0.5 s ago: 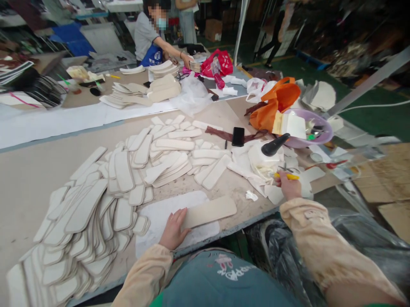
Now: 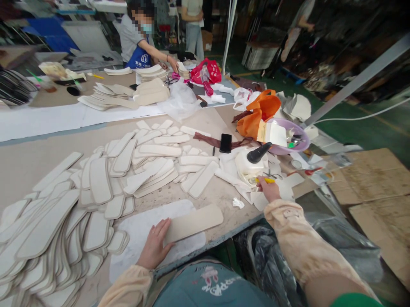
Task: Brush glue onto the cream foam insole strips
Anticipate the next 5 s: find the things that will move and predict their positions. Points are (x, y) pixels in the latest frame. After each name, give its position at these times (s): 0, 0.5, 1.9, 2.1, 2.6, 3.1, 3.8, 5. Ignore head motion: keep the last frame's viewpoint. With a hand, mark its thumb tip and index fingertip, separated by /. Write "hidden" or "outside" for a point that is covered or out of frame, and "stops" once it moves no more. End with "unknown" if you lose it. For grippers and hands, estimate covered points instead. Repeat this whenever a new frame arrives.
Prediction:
yellow-handled glue brush: (265, 180) (265, 182) (275, 195) (254, 203) (190, 230) (181, 231) (223, 218) (203, 227)
right hand: (259, 178)/(257, 181) (257, 180)/(257, 182) (267, 190)/(265, 188) unknown

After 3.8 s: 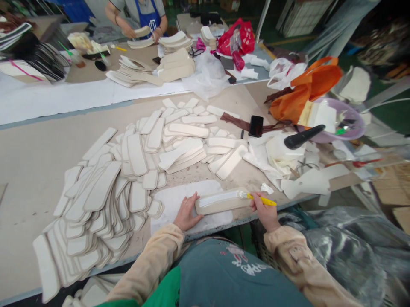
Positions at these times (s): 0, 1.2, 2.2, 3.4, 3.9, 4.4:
yellow-handled glue brush: (258, 200) (238, 206) (265, 200) (271, 195) (285, 202) (298, 206)
cream foam insole strip: (181, 153) (181, 153) (181, 153) hidden hidden (238, 202)
right hand: (253, 194)/(252, 197) (233, 202)/(232, 207) (261, 196)/(260, 199) (266, 190)/(257, 189) (279, 197)/(273, 191) (286, 206)/(288, 200)

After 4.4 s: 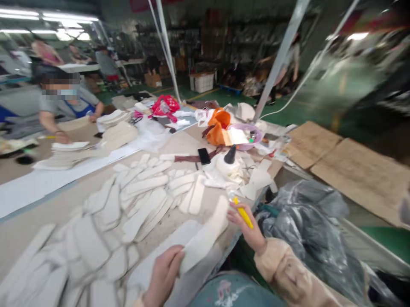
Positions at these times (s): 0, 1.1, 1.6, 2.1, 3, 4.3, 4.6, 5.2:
yellow-handled glue brush: (242, 211) (224, 218) (220, 216) (220, 215) (202, 244) (211, 232) (206, 240) (223, 219)
beige insole backing strip: (204, 263) (204, 263) (204, 263) (204, 263) (204, 263) (204, 263) (204, 263) (201, 239)
left hand: (187, 256)/(189, 261) (180, 262)/(171, 262) (179, 261)/(173, 257) (179, 260)/(175, 259) (179, 257)/(175, 259) (179, 258)/(176, 261) (179, 258)/(177, 262) (180, 252)/(176, 252)
right hand: (234, 217)/(236, 210) (217, 224)/(221, 220) (214, 221)/(218, 219) (215, 220)/(218, 219) (204, 252)/(201, 249) (211, 240)/(208, 237) (207, 251)/(204, 245) (221, 228)/(218, 220)

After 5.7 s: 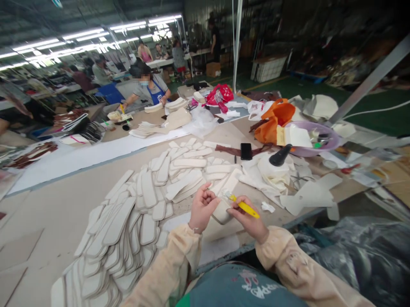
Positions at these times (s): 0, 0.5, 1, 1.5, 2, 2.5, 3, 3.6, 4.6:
yellow-handled glue brush: (243, 206) (232, 205) (224, 205) (224, 201) (220, 198) (224, 188) (227, 209) (230, 211) (224, 214)
beige insole backing strip: (222, 209) (213, 211) (206, 212) (204, 207) (206, 210) (207, 213) (191, 206) (193, 208) (183, 214)
cream foam insole strip: (222, 207) (211, 210) (204, 211) (201, 206) (204, 209) (206, 213) (190, 205) (192, 207) (181, 215)
left hand: (219, 199)/(210, 184) (206, 200)/(210, 199) (197, 200)/(202, 197) (198, 199)/(203, 196) (202, 201)/(206, 199) (202, 201)/(206, 198) (180, 195)/(180, 192) (181, 196)/(181, 195) (159, 204)/(167, 201)
right hand: (230, 210)/(237, 205) (217, 206)/(226, 202) (208, 207)/(218, 202) (209, 202)/(219, 196) (207, 196)/(215, 194) (215, 190)/(220, 188) (216, 213)/(224, 209) (216, 213)/(226, 210) (210, 218)/(220, 212)

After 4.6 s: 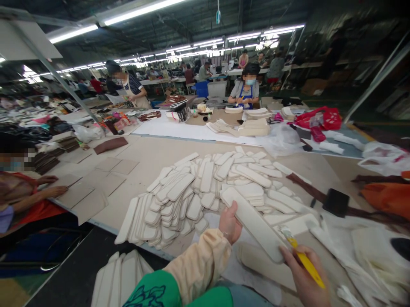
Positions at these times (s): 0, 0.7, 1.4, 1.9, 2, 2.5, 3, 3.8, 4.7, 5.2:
yellow-handled glue brush: (304, 259) (290, 251) (281, 243) (266, 234) (268, 234) (263, 232) (279, 245) (290, 278) (315, 287) (299, 285)
beige insole backing strip: (254, 223) (243, 220) (238, 218) (237, 221) (239, 223) (199, 206) (179, 185) (187, 187) stops
cream foam insole strip: (254, 223) (243, 219) (238, 217) (237, 221) (239, 222) (199, 206) (179, 184) (187, 186) stops
left hand: (237, 199)/(240, 200) (225, 198)/(231, 198) (228, 203)/(226, 200) (231, 206)/(231, 203) (232, 210)/(231, 205) (196, 199)/(195, 191) (180, 179)/(180, 177) (251, 271)/(253, 242) (248, 264)/(249, 244) (250, 267)/(250, 245)
right hand: (283, 250)/(295, 252) (270, 241)/(281, 244) (263, 238)/(273, 236) (252, 229)/(260, 229) (252, 230)/(260, 229) (251, 231)/(256, 229) (269, 245)/(275, 242) (284, 272)/(281, 277) (309, 280)/(306, 286) (293, 278)/(289, 282)

